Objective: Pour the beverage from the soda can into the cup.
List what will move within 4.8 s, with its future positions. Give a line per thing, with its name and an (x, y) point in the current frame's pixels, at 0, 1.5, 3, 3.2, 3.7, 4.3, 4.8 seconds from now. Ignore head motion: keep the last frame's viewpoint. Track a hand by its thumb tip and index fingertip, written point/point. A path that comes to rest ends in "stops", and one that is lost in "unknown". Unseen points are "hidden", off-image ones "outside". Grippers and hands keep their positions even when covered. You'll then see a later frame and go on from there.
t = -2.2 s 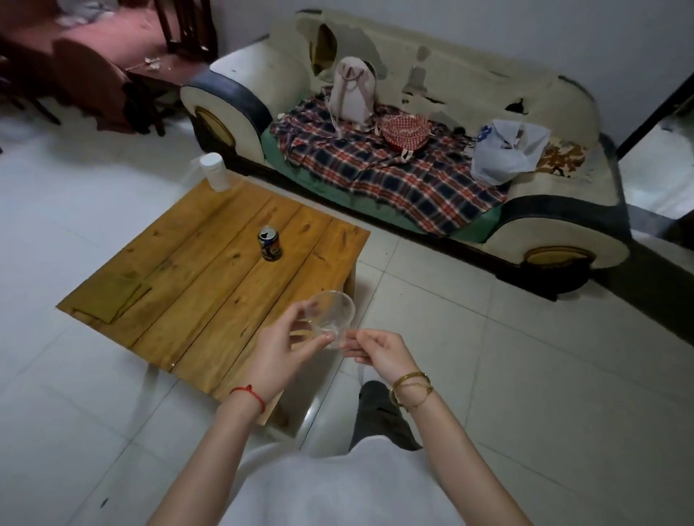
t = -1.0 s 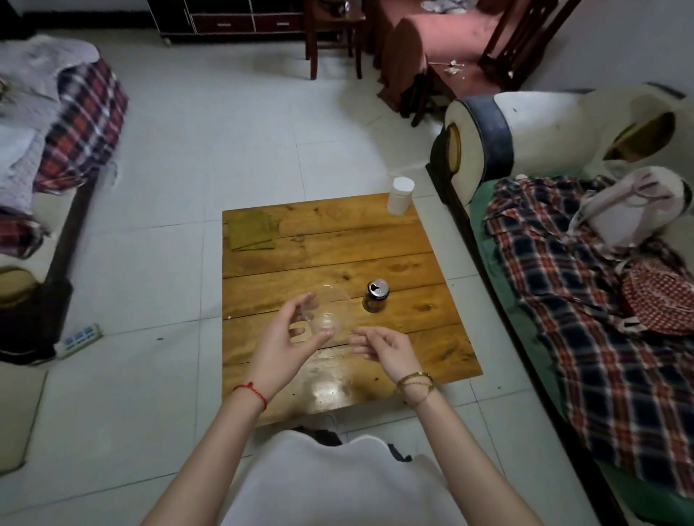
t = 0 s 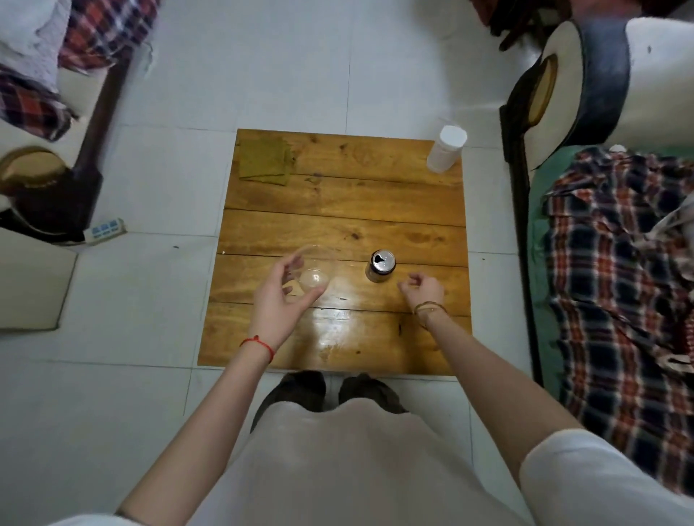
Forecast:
clear plastic cup: (313, 269) (340, 240) (332, 227) (329, 222) (326, 212) (342, 208) (352, 212)
blue Pepsi can: (381, 267) (410, 221) (405, 173) (400, 170) (399, 153) (414, 153) (432, 160)
left hand: (326, 288)/(303, 252) (349, 262)/(330, 223) (347, 254)/(327, 202) (341, 249)/(321, 198) (339, 241)/(315, 189) (355, 236)/(331, 186) (367, 243)/(344, 192)
right hand: (399, 281)/(409, 277) (394, 241)/(417, 205) (401, 216)/(405, 133) (397, 210)/(400, 129) (400, 193)/(398, 110) (413, 194)/(416, 112) (430, 201)/(434, 118)

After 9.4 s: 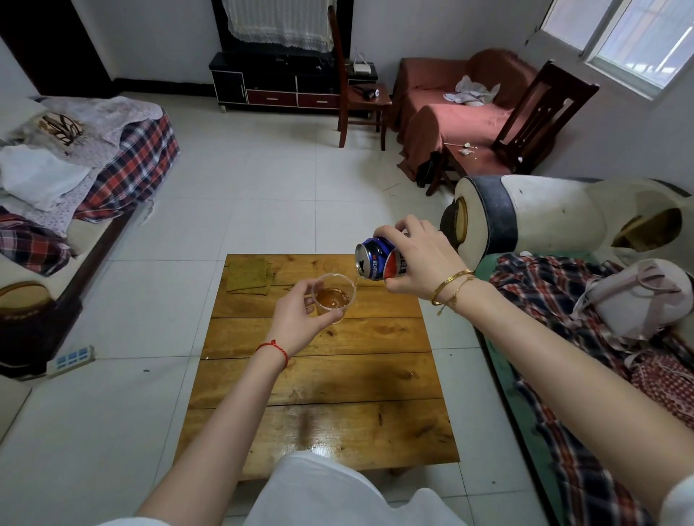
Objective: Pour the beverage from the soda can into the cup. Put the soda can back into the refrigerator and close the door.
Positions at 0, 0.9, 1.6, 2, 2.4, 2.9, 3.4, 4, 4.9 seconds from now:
clear plastic cup: (332, 295) (308, 317) (304, 355) (307, 366) stops
blue Pepsi can: (381, 258) (378, 303) (370, 341) (368, 357) (371, 360) (370, 362) (373, 356) (361, 350) (156, 490)
left hand: (343, 312)/(324, 281) (322, 329)/(302, 305) (315, 365)/(298, 348) (317, 374)/(301, 359) (320, 376)/(301, 358) (340, 388)/(344, 389) (357, 371)/(361, 374) (344, 364)/(349, 370) outside/(169, 521)
right hand: (384, 280)/(377, 234) (367, 320)/(380, 290) (358, 349)/(374, 334) (357, 365)/(373, 352) (359, 369)/(377, 354) (363, 374)/(376, 356) (367, 368)/(380, 350) (369, 363)/(374, 336) (179, 502)/(160, 459)

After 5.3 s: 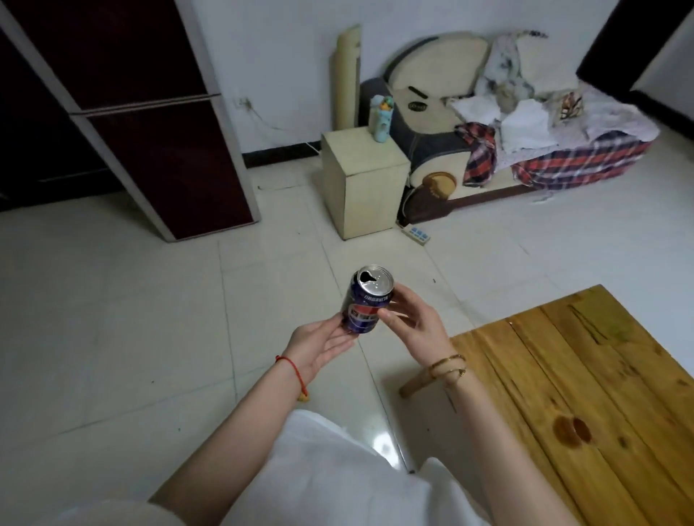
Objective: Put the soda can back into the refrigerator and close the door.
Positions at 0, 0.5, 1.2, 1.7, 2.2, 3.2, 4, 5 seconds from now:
blue Pepsi can: (367, 299) (211, 267) (75, 168) (5, 145) outside outside outside outside
dark red upper refrigerator door: (119, 49) (119, 49) (119, 49) (119, 49) (119, 49) (119, 49) outside (152, 17)
left hand: (344, 316)/(351, 324) (196, 288)/(208, 295) (67, 187)/(82, 195) outside/(15, 174) outside outside outside outside
right hand: (377, 312)/(382, 285) (217, 272)/(219, 250) (83, 164)/(78, 152) (11, 140)/(9, 133) outside outside outside outside

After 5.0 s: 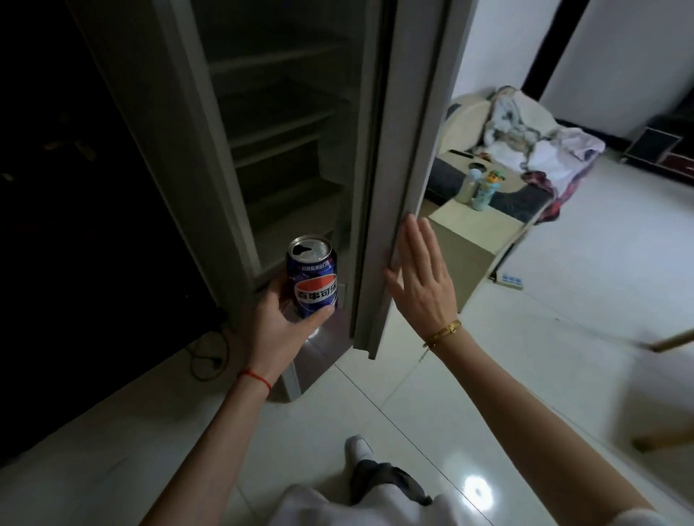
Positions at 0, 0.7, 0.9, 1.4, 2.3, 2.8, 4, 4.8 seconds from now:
blue Pepsi can: (312, 278) (433, 259) (465, 251) (549, 230) (637, 168) (670, 95) (611, 78) (613, 87)
dark red upper refrigerator door: (401, 163) (488, 159) (496, 154) (489, 137) (466, 110) (459, 91) (442, 91) (445, 89)
left hand: (329, 314)/(303, 273) (436, 299)/(421, 258) (464, 290)/(448, 249) (541, 267)/(518, 233) (614, 205)/(595, 174) (639, 137)/(621, 107) (595, 113)/(580, 94) (594, 102)/(561, 91)
right hand: (392, 262)/(405, 226) (519, 260)/(549, 231) (547, 257)/(574, 224) (606, 231)/(612, 206) (629, 181)/(621, 165) (620, 163)/(614, 146) (607, 155)/(598, 136) (613, 156)/(602, 141)

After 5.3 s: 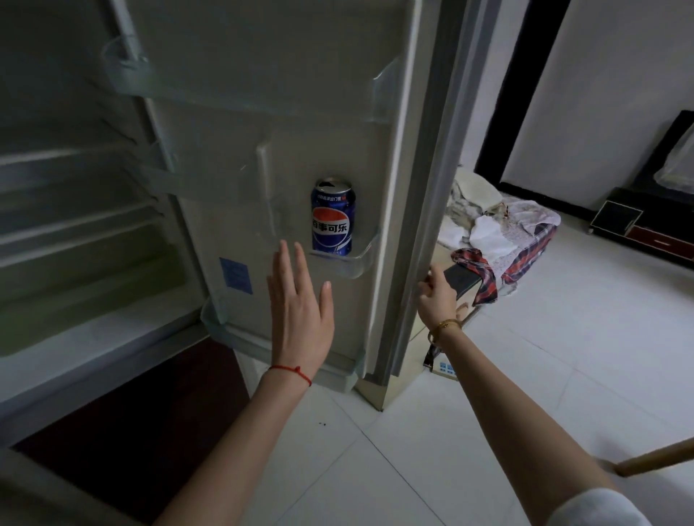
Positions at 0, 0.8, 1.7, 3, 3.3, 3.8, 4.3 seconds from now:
dark red upper refrigerator door: (293, 184) (299, 243) (78, 311) outside outside outside outside
left hand: (328, 281)/(297, 245) (290, 384)/(248, 348) (61, 498)/(30, 467) outside outside outside outside
right hand: (427, 286)/(421, 268) (367, 368)/(366, 336) (118, 479)/(128, 397) outside outside outside outside

